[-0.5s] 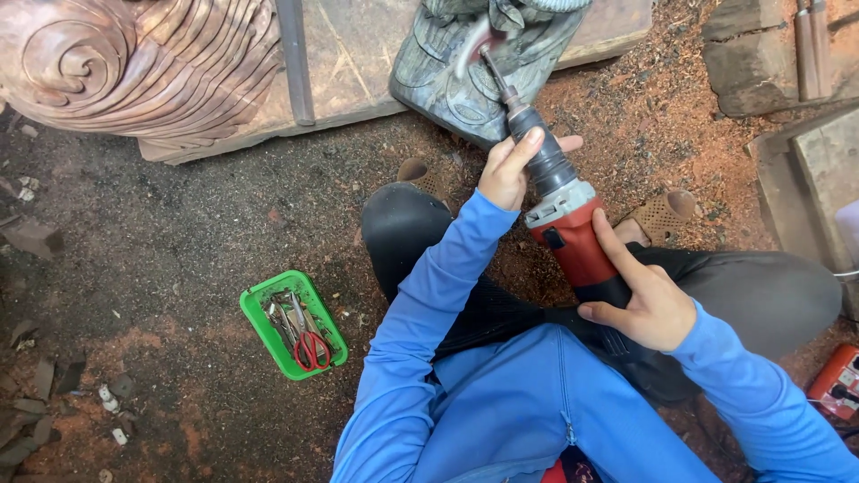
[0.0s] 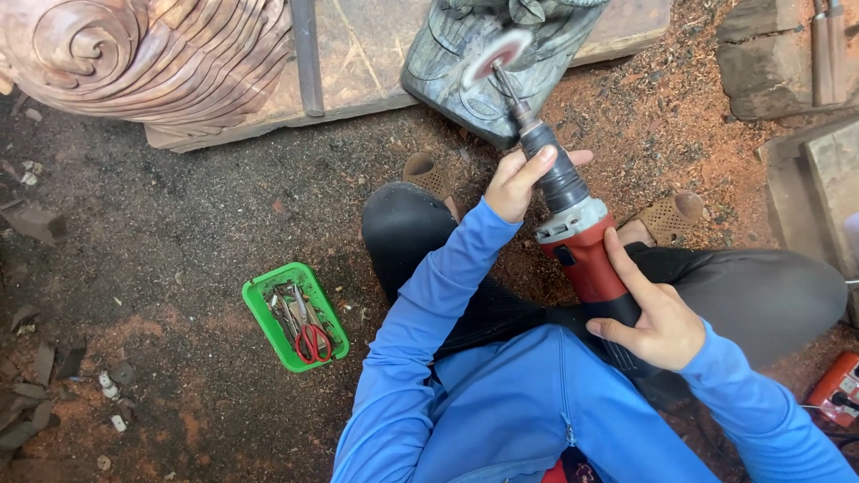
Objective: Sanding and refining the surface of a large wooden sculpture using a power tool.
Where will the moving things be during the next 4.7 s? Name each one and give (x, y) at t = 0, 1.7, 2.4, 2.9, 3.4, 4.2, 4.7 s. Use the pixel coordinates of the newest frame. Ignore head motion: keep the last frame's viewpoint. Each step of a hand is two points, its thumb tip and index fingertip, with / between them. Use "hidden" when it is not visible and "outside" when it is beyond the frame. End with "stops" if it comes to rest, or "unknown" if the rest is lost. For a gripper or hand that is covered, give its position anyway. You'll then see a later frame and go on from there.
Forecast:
red and black die grinder with sanding wheel: (580, 241) (549, 256) (522, 240) (514, 228) (491, 213) (500, 184) (506, 182)
left hand: (547, 151)/(573, 157) (524, 187)/(546, 186) (523, 157)/(550, 170) (489, 144)/(506, 145) (447, 114)/(472, 116) (446, 73)/(462, 61) (450, 74)/(467, 62)
right hand: (595, 331)/(611, 234) (739, 329)/(769, 299) unknown

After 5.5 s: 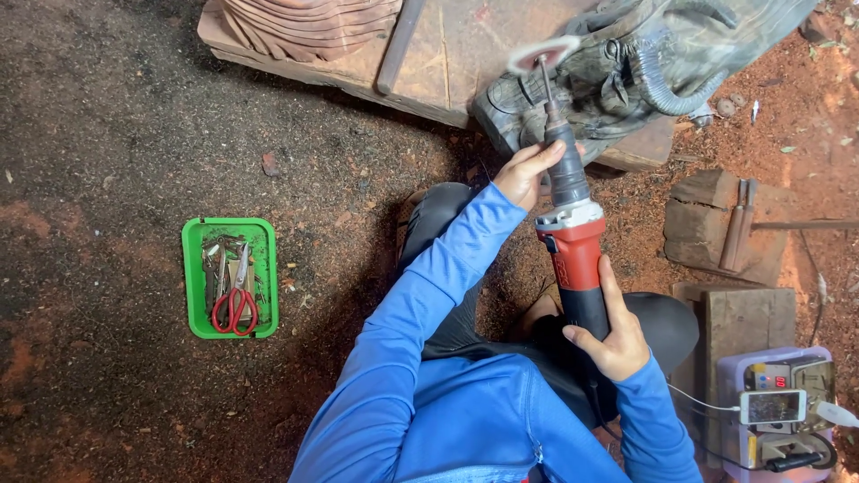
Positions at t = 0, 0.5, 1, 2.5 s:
red and black die grinder with sanding wheel: (572, 232) (576, 242) (587, 248) (610, 232)
left hand: (567, 140)/(574, 140) (589, 148)/(592, 149) (602, 158)/(608, 168) (610, 134)/(605, 151)
right hand: (561, 331)/(606, 255) (557, 337)/(608, 267) (561, 342)/(619, 277) (597, 344)/(643, 261)

